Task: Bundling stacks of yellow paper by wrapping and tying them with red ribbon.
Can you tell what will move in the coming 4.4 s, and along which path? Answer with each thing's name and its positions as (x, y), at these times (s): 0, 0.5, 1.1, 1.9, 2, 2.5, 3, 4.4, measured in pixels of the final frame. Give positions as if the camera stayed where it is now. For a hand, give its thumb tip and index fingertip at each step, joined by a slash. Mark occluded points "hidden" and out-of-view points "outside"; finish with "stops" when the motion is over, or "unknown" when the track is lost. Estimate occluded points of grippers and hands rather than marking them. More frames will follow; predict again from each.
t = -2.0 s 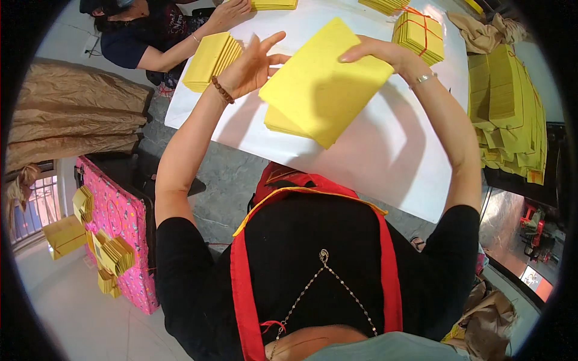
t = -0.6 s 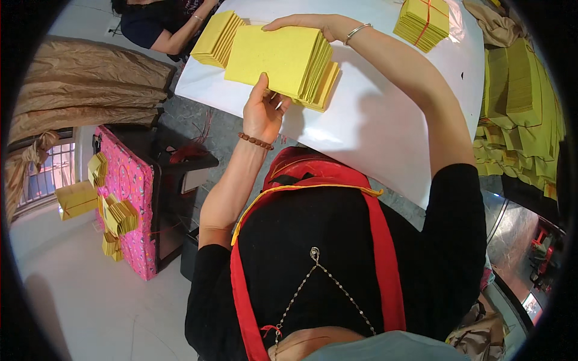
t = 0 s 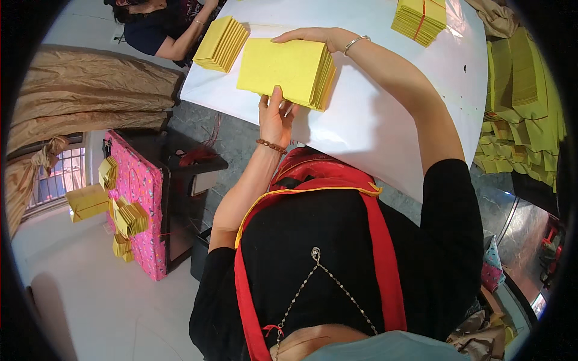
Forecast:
stack of folded yellow paper: (285, 71) (287, 71) (302, 64) (306, 64) (303, 68) (299, 76) stops
left hand: (274, 88)/(280, 87) (278, 90)/(279, 92) (282, 75)/(288, 88) (275, 80)/(285, 82) (274, 83)/(284, 84) (246, 151)/(251, 140) (261, 218)/(263, 217) (237, 233)/(241, 229)
right hand: (275, 43)/(276, 56) (283, 39)/(282, 54) (313, 52)/(308, 65) (352, 40)/(337, 47) (356, 43)/(339, 49) (292, 152)/(293, 155) (291, 86)/(295, 82) (224, 119)/(218, 127)

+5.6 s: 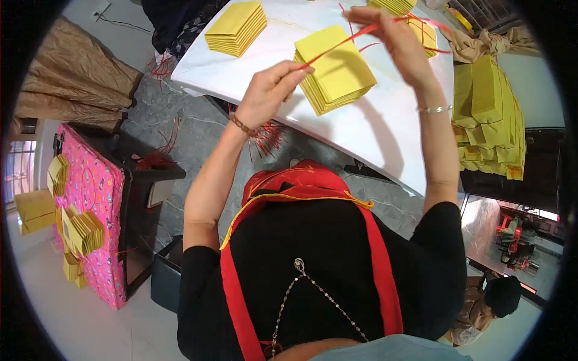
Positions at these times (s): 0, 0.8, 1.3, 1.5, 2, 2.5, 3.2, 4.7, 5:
stack of folded yellow paper: (333, 70) (333, 70) (333, 70) (333, 70) (333, 70) (333, 70) (331, 71) (351, 99) (364, 101)
red ribbon: (348, 40) (350, 56) (340, 51) (347, 51) (349, 54) (342, 62) (335, 68) (349, 143) (315, 124)
left hand: (301, 74)/(310, 73) (286, 78)/(290, 84) (277, 67)/(279, 74) (287, 66)/(289, 74) (278, 71)/(281, 77) (285, 79)/(287, 86) (298, 88)/(302, 91) (310, 104)/(310, 85) (315, 105)/(317, 85)
right hand: (384, 11)/(353, 11) (378, 38)/(380, 54) (377, 34)/(380, 51) (387, 38)/(387, 53) (380, 39)/(380, 56) (367, 53)/(366, 69) (350, 70)/(341, 76) (372, 103)/(359, 101) (385, 109)/(373, 106)

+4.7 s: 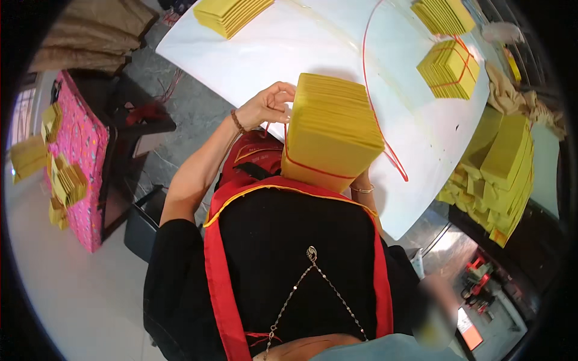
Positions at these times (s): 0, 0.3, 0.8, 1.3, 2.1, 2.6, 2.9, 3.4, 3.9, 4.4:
stack of folded yellow paper: (331, 133) (344, 144) (340, 159) (337, 164) (340, 170) (338, 167) (333, 169) (328, 169) (318, 174) (324, 186)
red ribbon: (321, 171) (285, 145) (286, 154) (293, 138) (308, 146) (295, 147) (290, 145) (311, 49) (371, 56) (349, 70)
left hand: (289, 116)/(297, 93) (290, 124)/(300, 99) (293, 125)/(310, 114) (305, 86)/(325, 79) (351, 117)/(361, 108) (309, 112)/(319, 100) (299, 114)/(297, 113) (298, 113)/(289, 110) (353, 118)/(350, 112) (373, 154)/(344, 127)
right hand: (366, 132)/(352, 123) (379, 144)/(365, 137) (336, 94)/(320, 102) (313, 91)/(300, 103) (301, 106)/(290, 116) (319, 108)/(305, 114) (327, 112)/(311, 114) (335, 119)/(318, 113) (334, 123)/(317, 118) (341, 129)/(318, 122)

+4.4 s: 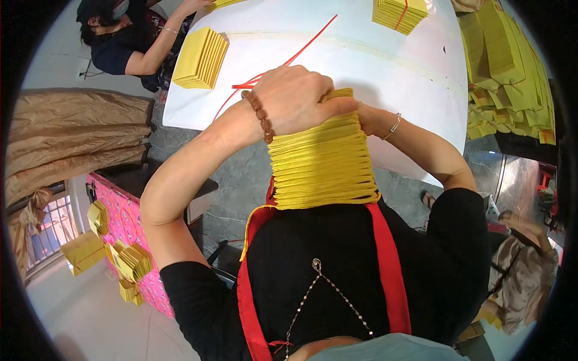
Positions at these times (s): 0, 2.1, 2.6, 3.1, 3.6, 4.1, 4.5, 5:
stack of folded yellow paper: (322, 155) (334, 89) (338, 92) (340, 92) (332, 99) stops
red ribbon: (294, 57) (334, 87) (339, 80) (345, 80) (306, 80) (294, 84) (297, 82) (304, 91)
left hand: (349, 106)/(319, 101) (303, 91)/(306, 95) (311, 101)/(304, 94) (311, 81)/(308, 104) (285, 96)/(289, 97) (287, 56)/(294, 48) (274, 82)/(272, 71) (290, 85)/(299, 82)
right hand: (322, 105)/(306, 113) (386, 90)/(382, 90) (343, 80)/(340, 77) (334, 70)/(329, 77) (299, 83)/(300, 84) (294, 92)/(304, 92) (294, 84)/(304, 92) (303, 88)/(303, 87)

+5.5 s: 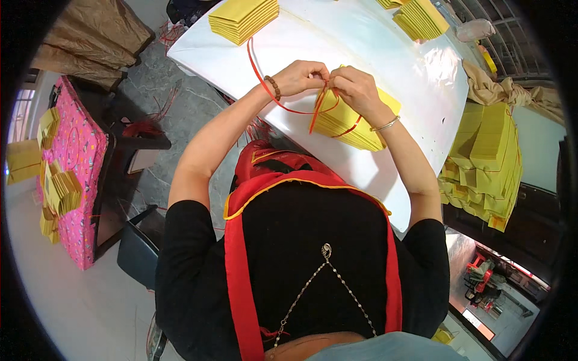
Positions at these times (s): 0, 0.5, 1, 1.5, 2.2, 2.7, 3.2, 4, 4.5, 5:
red ribbon: (327, 88) (330, 86) (334, 89) (340, 88) (344, 77) (349, 80) (347, 81) (337, 82) stops
left hand: (324, 83)/(326, 81) (321, 78)/(332, 72) (325, 74)/(319, 83) (320, 76)/(307, 83) (319, 70)/(306, 79) (336, 71)/(330, 76) (322, 86)/(320, 84) (327, 77)/(329, 79) stops

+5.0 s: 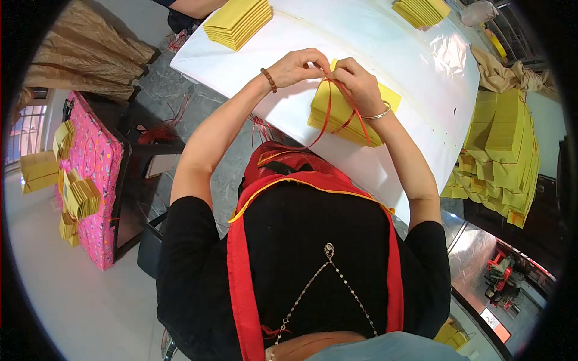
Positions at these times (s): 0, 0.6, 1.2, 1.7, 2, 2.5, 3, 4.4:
stack of folded yellow paper: (353, 108) (353, 108) (353, 108) (353, 108) (353, 108) (353, 108) (356, 107) (361, 120)
red ribbon: (330, 80) (327, 78) (327, 79) (329, 83) (328, 81) (359, 92) stops
left hand: (321, 74)/(326, 72) (316, 58)/(325, 57) (305, 56)/(312, 55) (301, 51)/(306, 48) (303, 47)/(307, 48) (299, 47)/(304, 36) (367, 76)/(357, 85) (351, 73)/(366, 97)
right hand: (336, 79)/(332, 75) (332, 77)/(331, 76) (333, 82)/(334, 80) (341, 93)/(341, 91) (339, 93)/(340, 91) (384, 92)/(382, 81) (334, 145)/(326, 135) (394, 135)/(400, 124)

